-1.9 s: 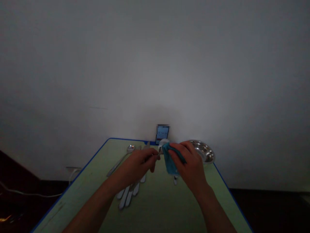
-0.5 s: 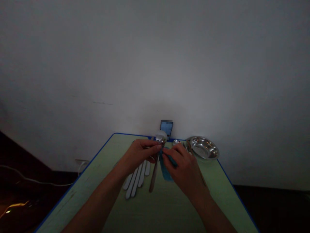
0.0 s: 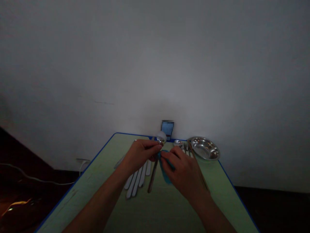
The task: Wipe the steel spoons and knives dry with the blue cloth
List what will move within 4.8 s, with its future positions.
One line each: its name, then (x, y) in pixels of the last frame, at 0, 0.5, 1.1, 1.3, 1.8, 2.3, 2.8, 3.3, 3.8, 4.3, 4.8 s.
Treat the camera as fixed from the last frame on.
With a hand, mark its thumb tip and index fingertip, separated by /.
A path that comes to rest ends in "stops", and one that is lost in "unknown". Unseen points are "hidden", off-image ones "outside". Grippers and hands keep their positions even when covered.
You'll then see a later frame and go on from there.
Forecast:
round-bowled steel spoon: (157, 157) (157, 154) (157, 150) (156, 147) (150, 139) (151, 143) (161, 157) (160, 154) (158, 149) (154, 144) (152, 142)
blue cloth: (167, 167) (166, 170) (164, 170) (164, 168) (162, 164) (173, 169) (169, 167) (168, 170) (166, 173) (164, 174) (163, 178)
left hand: (162, 148)/(163, 152) (162, 144)/(162, 147) (160, 141)/(161, 143) (158, 138)/(159, 139) (151, 131)/(151, 131) (153, 133)/(153, 134) (165, 148)/(168, 147) (164, 146)/(165, 146) (160, 140)/(161, 143) (156, 135)/(157, 137) (153, 134)/(154, 134)
right hand: (164, 158)/(161, 155) (163, 162)/(160, 159) (161, 166)/(159, 165) (161, 166)/(159, 166) (162, 167)/(161, 168) (169, 160)/(167, 158) (167, 157)/(165, 155) (164, 160)/(162, 160) (163, 164)/(161, 164) (162, 170)/(163, 173) (161, 173)/(162, 177)

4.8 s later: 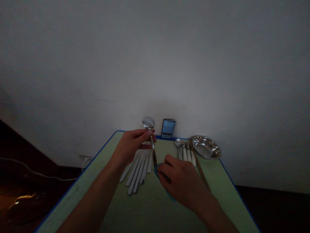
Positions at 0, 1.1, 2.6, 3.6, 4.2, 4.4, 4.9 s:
round-bowled steel spoon: (153, 140) (157, 148) (159, 155) (155, 147) (151, 144) (154, 150) (160, 160)
blue cloth: (163, 176) (171, 166) (167, 166) (165, 165) (168, 178) (168, 169) (166, 168)
left hand: (154, 132)/(155, 132) (159, 139)/(157, 142) (162, 143)/(161, 147) (156, 136)/(155, 139) (152, 134)/(151, 136) (156, 139)/(154, 142) (165, 148)/(162, 152)
right hand: (161, 171)/(162, 175) (170, 157)/(167, 153) (165, 159)/(163, 156) (164, 168)/(165, 171) (165, 171)/(162, 170) (166, 163)/(162, 157) (165, 160)/(163, 155)

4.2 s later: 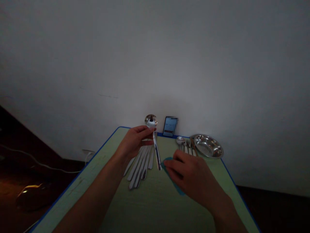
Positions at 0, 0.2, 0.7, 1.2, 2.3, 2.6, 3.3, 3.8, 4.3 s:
round-bowled steel spoon: (155, 140) (158, 146) (163, 155) (162, 149) (156, 140) (159, 144) (166, 138) stops
blue cloth: (171, 173) (172, 165) (170, 163) (168, 169) (168, 171) (176, 154) (164, 157) (166, 163) (169, 165)
left hand: (156, 129)/(155, 131) (160, 135)/(158, 138) (168, 143)/(165, 148) (166, 138)/(161, 143) (157, 129)/(156, 133) (161, 131)/(160, 133) (168, 139)/(167, 142) (169, 141)/(173, 141) (168, 140)/(167, 147)
right hand: (169, 166)/(165, 166) (170, 159)/(166, 153) (168, 155)/(166, 151) (165, 161)/(163, 161) (165, 162)/(162, 154) (183, 141)/(183, 140) (173, 145)/(172, 143) (169, 147)/(163, 142) (170, 146)/(163, 152)

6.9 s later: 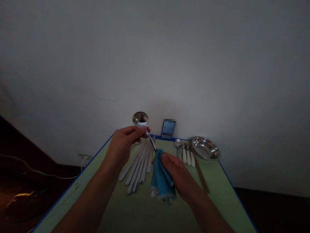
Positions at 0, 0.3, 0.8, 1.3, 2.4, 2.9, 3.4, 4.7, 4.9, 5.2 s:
round-bowled steel spoon: (151, 139) (143, 132) (146, 139) (157, 151) (162, 143) (161, 143) (160, 143) (151, 142) (150, 141) (149, 139)
blue cloth: (162, 175) (161, 170) (165, 156) (164, 156) (156, 168) (158, 170) (156, 172) (154, 176) stops
left hand: (147, 129)/(148, 132) (139, 123)/(139, 126) (144, 129)/(144, 131) (158, 141)/(156, 148) (160, 148)/(159, 154) (161, 147)/(161, 151) (160, 144)/(158, 149) (149, 133)/(147, 138) (148, 132)/(146, 135) (146, 130)/(146, 133)
right hand: (162, 155)/(155, 165) (167, 150)/(159, 156) (177, 142)/(170, 144) (175, 141)/(164, 141) (161, 152)/(153, 153) (160, 154)/(154, 155) (159, 155)/(155, 162) (155, 158)/(150, 167) (155, 159)/(151, 169) (155, 160)/(152, 170)

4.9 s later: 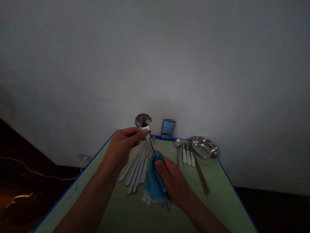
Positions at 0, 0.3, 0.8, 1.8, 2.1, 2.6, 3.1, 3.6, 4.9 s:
round-bowled steel spoon: (151, 142) (150, 140) (144, 133) (135, 131) (150, 146) (158, 157) (152, 159) hidden (158, 166)
blue cloth: (155, 179) (155, 179) (155, 179) (171, 155) (177, 147) (174, 150) (170, 153) (171, 156) (167, 167)
left hand: (149, 133)/(147, 136) (147, 131)/(147, 134) (142, 125)/(142, 127) (135, 121)/(136, 124) (156, 136)/(154, 141) (166, 149)/(163, 155) (162, 155)/(163, 162) (163, 158)/(165, 165) (158, 167)/(157, 174)
right hand: (156, 161)/(152, 171) (156, 161)/(153, 172) (158, 161)/(155, 171) (181, 145)/(174, 145) (190, 140)/(180, 137) (186, 144)/(179, 135) (168, 152)/(169, 142) (167, 153)/(170, 145) (176, 166)/(164, 162)

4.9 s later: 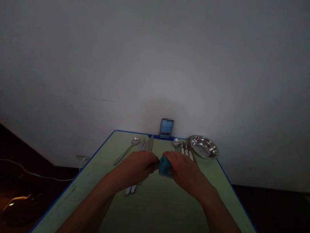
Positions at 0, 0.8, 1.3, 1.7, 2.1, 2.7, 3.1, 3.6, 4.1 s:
round-bowled steel spoon: (155, 166) (159, 161) (162, 157) hidden hidden hidden (161, 164) (168, 160) (175, 169)
blue cloth: (165, 166) (164, 166) (174, 159) (171, 164) (167, 169) (167, 167) (170, 164) (178, 156) (190, 147)
left hand: (156, 167)/(155, 173) (154, 162)/(154, 169) (164, 159)/(162, 168) (159, 162)/(159, 171) (157, 164)/(158, 170) (158, 164)/(160, 169) (160, 165)/(162, 170) (168, 162)/(167, 167) (181, 162)/(179, 162)
right hand: (174, 165)/(162, 161) (170, 163)/(163, 162) (175, 152)/(173, 150) (175, 160)/(170, 160) (173, 164)/(168, 167) (174, 164)/(170, 166) (175, 160)/(171, 160) (179, 147)/(178, 149) (195, 137)/(194, 139)

